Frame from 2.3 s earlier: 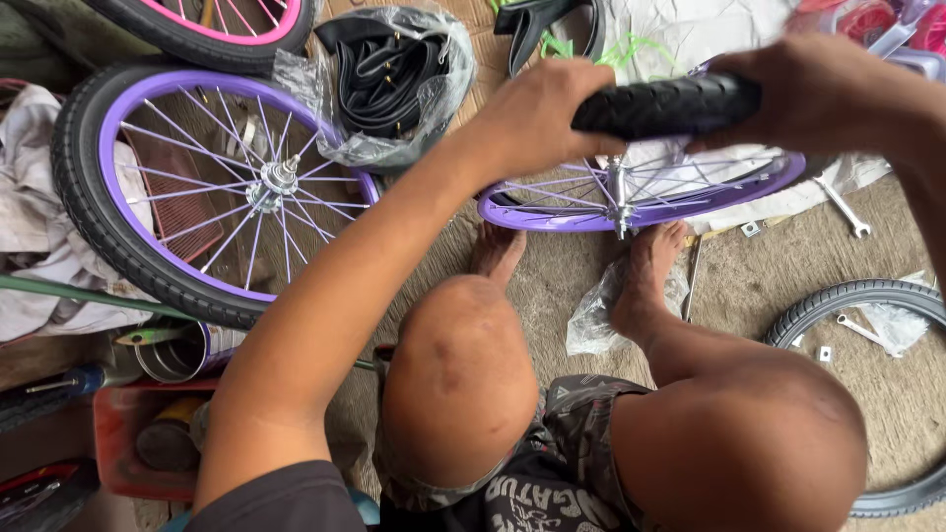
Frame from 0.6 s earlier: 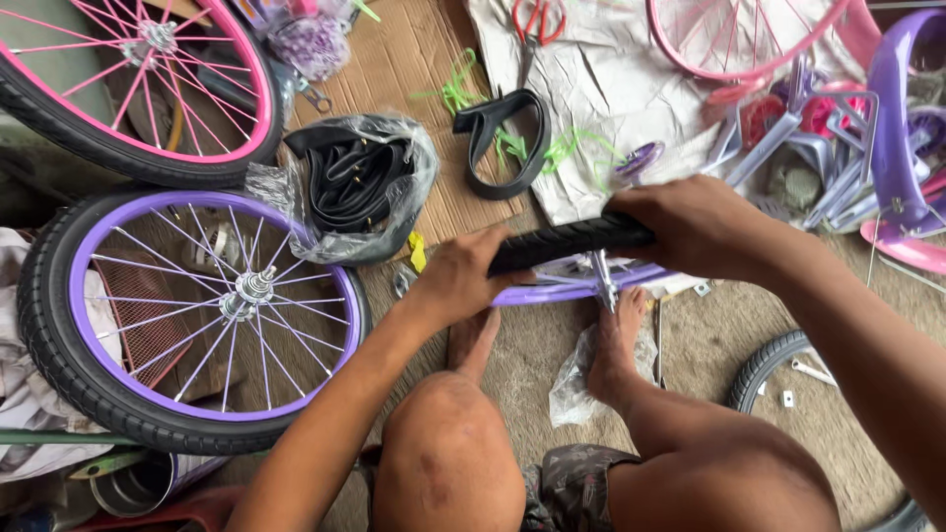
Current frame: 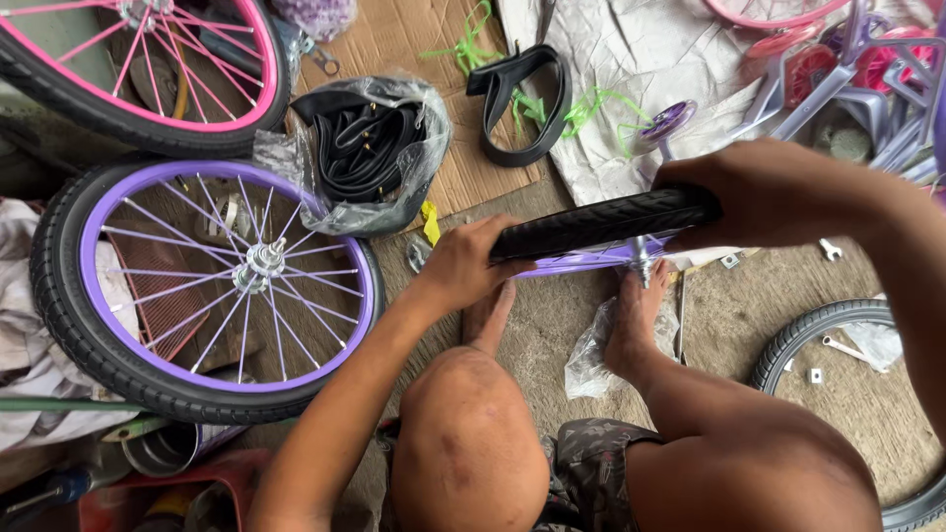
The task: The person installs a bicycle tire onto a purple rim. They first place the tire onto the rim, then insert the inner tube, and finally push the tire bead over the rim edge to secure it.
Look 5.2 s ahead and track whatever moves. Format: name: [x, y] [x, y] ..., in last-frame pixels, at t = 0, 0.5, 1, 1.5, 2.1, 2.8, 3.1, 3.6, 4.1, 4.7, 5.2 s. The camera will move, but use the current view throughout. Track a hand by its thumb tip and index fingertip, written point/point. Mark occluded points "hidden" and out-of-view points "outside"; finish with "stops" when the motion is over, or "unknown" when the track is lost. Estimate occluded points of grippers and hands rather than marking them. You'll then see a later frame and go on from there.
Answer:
purple spoked wheel with black tire: [628, 236] [637, 205] [659, 237] [653, 200] [645, 230] [662, 259] [654, 269] [660, 305] [669, 305] [608, 226] [588, 229]
left hand: [536, 268]/[523, 224] [534, 224]/[510, 197] [565, 288]/[548, 245] [567, 198]/[549, 157] [572, 258]/[548, 216] [580, 297]/[562, 262] [583, 312]/[569, 278] [562, 390]/[570, 353] [585, 383]/[569, 338] [564, 360]/[553, 303] [513, 345]/[519, 301]
right hand: [662, 250]/[668, 213] [619, 190]/[634, 167] [663, 262]/[659, 222] [633, 172]/[654, 151] [653, 251]/[665, 207] [677, 301]/[683, 266] [692, 327]/[684, 279] [676, 410]/[662, 372] [683, 409]/[696, 356] [636, 362]/[643, 318] [600, 368]/[601, 336]

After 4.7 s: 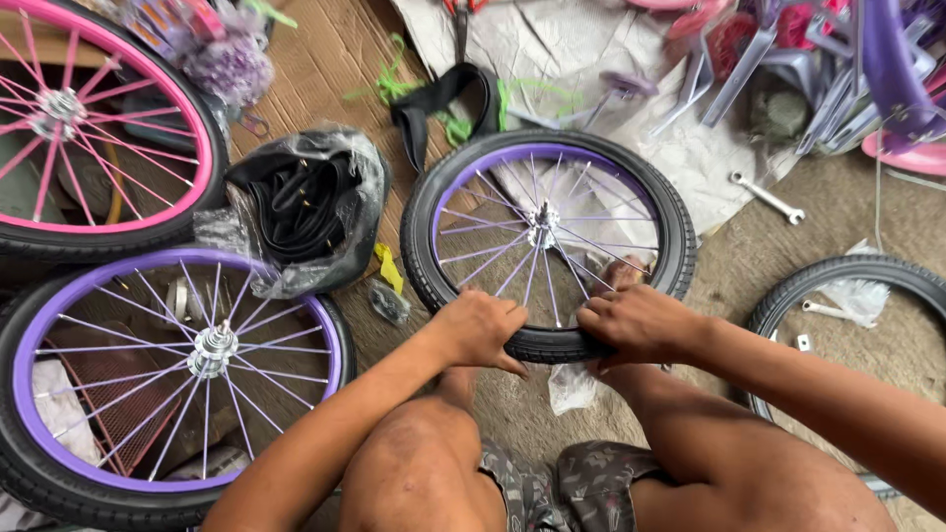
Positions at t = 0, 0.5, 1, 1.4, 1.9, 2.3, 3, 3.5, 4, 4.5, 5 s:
purple spoked wheel with black tire: [547, 236] [537, 233] [533, 219] [539, 216] [536, 212] [533, 247] [530, 243] [506, 228] [527, 237] stops
black rubber inner tube: [443, 109] [443, 109] [443, 109] [443, 109] [443, 109] [443, 109] [407, 123] [538, 141] [575, 259] [544, 284] [542, 294]
left hand: [526, 381]/[507, 324] [483, 369]/[482, 322] [452, 347]/[462, 301] [516, 362]/[508, 320] [436, 241]/[402, 207] [434, 283]/[410, 265] [402, 177]/[378, 156] [563, 237]/[567, 205] [559, 326]/[567, 307] [548, 244]/[521, 233] [503, 291]/[520, 275]
right hand: [599, 370]/[598, 324] [571, 379]/[569, 343] [616, 349]/[599, 314] [616, 284]/[624, 266] [632, 226]/[667, 194] [631, 254]/[663, 232] [622, 245]/[640, 244] [632, 235]/[657, 202] [574, 262]/[573, 260] [558, 321]/[549, 291] [544, 325]/[534, 283]

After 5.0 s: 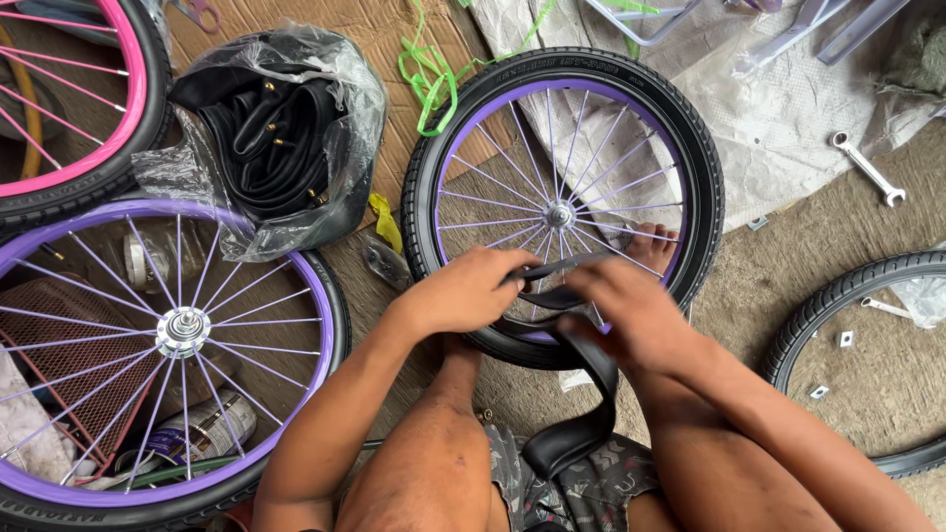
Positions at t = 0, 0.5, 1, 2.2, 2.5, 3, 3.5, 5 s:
purple spoked wheel with black tire: [560, 211] [560, 211] [560, 211] [556, 210] [562, 209] [546, 227] [537, 226] [534, 206]
black rubber inner tube: [576, 332] [588, 333] [583, 268] [554, 313] [558, 287] [539, 264] [470, 243] [516, 237]
left hand: [522, 284]/[545, 262] [553, 303]/[581, 307] [538, 159]/[540, 146] [548, 162]/[515, 97] [488, 121]/[462, 58] [463, 148]/[438, 102] [463, 143]/[436, 114] [533, 118]/[524, 53]
right hand: [566, 328]/[561, 282] [627, 316]/[631, 278] [601, 188]/[614, 190] [625, 266]/[618, 252] [614, 243]/[610, 214] [575, 195]/[549, 175] [497, 152]/[476, 107] [510, 72]/[499, 42]

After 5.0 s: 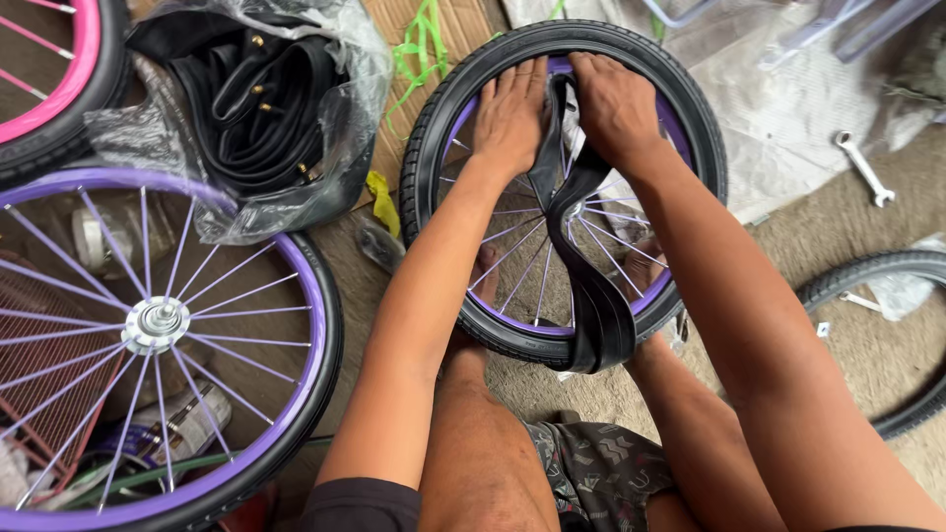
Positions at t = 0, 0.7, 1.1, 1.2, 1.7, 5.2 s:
black rubber inner tube: [573, 236] [576, 234] [579, 235] [578, 235] [570, 239] [599, 240]
left hand: [553, 97]/[549, 25] [544, 54]/[547, 47] [540, 44]/[545, 32] [557, 70]/[547, 44] [554, 84]/[544, 25] [579, 87]/[596, 24]
right hand: [550, 47]/[538, 11] [523, 32]/outside [536, 31]/outside [554, 36]/outside [560, 63]/[531, 3] [604, 67]/[587, 38]

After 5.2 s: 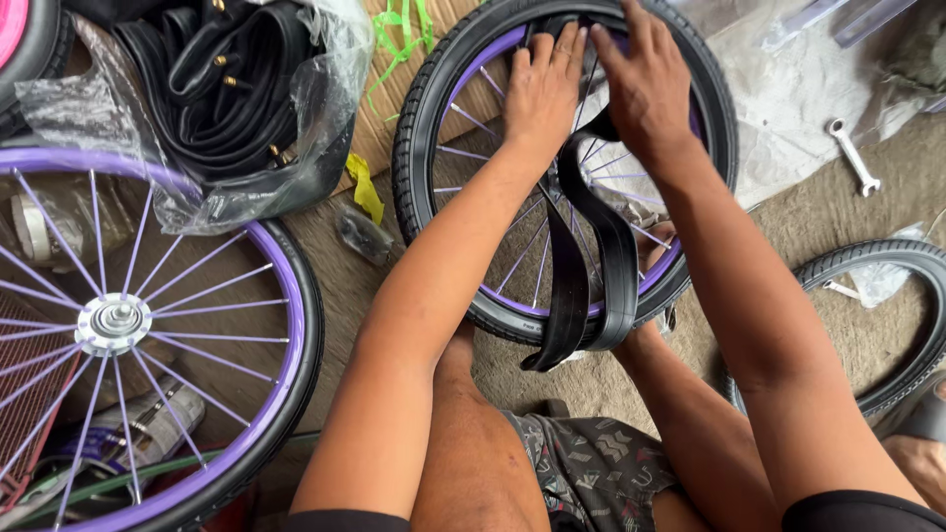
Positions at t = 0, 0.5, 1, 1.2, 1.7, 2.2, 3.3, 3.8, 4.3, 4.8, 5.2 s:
purple spoked wheel with black tire: [566, 174] [566, 173] [567, 181] [555, 198] [563, 221] [582, 250] [590, 242] stops
black rubber inner tube: [591, 222] [585, 222] [581, 224] [565, 239] [569, 213] [592, 264] [601, 245] [589, 245] [577, 262] [575, 280] [575, 266]
right hand: [602, 35]/[584, 1] [593, 34]/outside [572, 60]/[566, 26] [538, 77]/[534, 23] [512, 127]/[516, 70] [491, 194]/[496, 132] [483, 180]/[498, 130] [488, 195]/[496, 144] [490, 205]/[495, 147] [507, 202]/[484, 133] [510, 204]/[481, 129]

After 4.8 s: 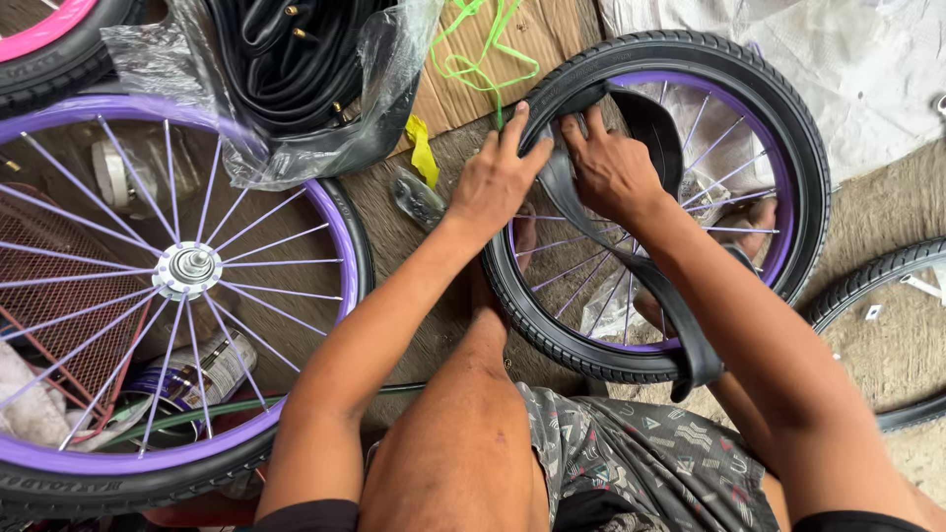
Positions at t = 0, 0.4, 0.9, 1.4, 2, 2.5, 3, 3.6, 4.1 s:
black rubber inner tube: [633, 251] [635, 236] [639, 234] [640, 240] [653, 244] [660, 246] [661, 254] [656, 249] [651, 251]
left hand: [523, 161]/[545, 137] [520, 166]/[553, 129] [528, 142]/[550, 105] [533, 142]/[553, 101] [535, 149]/[549, 106] [540, 135]/[547, 92] [536, 130]/[549, 88] [532, 131]/[540, 107] [521, 143]/[517, 129]
right hand: [568, 165]/[551, 89] [572, 167]/[549, 84] [565, 159]/[548, 80] [561, 146]/[551, 80] [544, 158]/[556, 100] [550, 155]/[551, 74] [551, 155]/[552, 83] [547, 161]/[538, 85] [539, 178]/[523, 113]

